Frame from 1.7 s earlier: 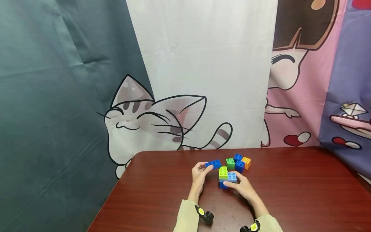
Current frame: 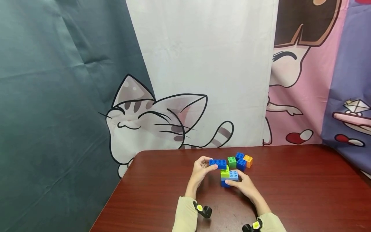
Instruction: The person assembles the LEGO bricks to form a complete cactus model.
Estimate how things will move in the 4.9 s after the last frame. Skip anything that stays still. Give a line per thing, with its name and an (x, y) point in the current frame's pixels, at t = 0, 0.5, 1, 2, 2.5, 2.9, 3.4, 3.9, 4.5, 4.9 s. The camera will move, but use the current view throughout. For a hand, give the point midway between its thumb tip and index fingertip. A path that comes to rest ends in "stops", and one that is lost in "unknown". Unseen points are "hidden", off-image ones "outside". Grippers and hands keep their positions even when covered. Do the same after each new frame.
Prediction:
left hand: (215, 164) (217, 167) (217, 168) (217, 166) (218, 165) (220, 166) (221, 166) stops

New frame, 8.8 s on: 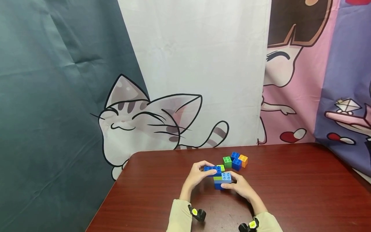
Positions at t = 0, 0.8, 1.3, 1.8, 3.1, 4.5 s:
right hand: (222, 179) (222, 183) (223, 181) (228, 174) (245, 163) (241, 158)

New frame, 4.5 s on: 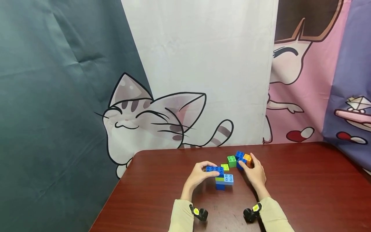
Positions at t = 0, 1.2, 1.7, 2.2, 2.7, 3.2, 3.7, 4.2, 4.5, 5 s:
long dark blue brick: (215, 171) (215, 171) (217, 171) (217, 172) (221, 172) (221, 172) (224, 174) stops
blue and lime brick stack: (223, 181) (224, 181) (225, 181) (225, 182) (229, 182) (229, 182) (233, 185) stops
orange square brick: (248, 159) (246, 162) (246, 162) (248, 164) (250, 164) (250, 164) (250, 163) (245, 158) (241, 155) (228, 155)
left hand: (218, 170) (219, 171) (219, 172) (219, 172) (224, 177) (225, 177) (228, 180) stops
right hand: (246, 158) (250, 161) (249, 162) (252, 163) (254, 163) (254, 162) (255, 161) (249, 156) (244, 153) (231, 152)

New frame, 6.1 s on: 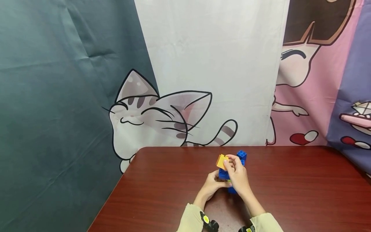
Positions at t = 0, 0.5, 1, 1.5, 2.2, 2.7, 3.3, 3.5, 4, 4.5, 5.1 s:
orange square brick: (223, 162) (220, 164) (220, 165) (219, 166) stops
right hand: (225, 159) (222, 163) (221, 164) (220, 165) (220, 166) (220, 167) (219, 167) (219, 167) (220, 166) (243, 157) (246, 167)

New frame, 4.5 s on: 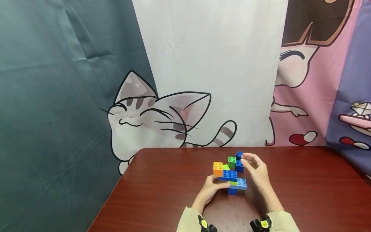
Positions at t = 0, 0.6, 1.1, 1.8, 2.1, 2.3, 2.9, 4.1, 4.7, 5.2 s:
right hand: (242, 158) (245, 168) (246, 169) (245, 166) stops

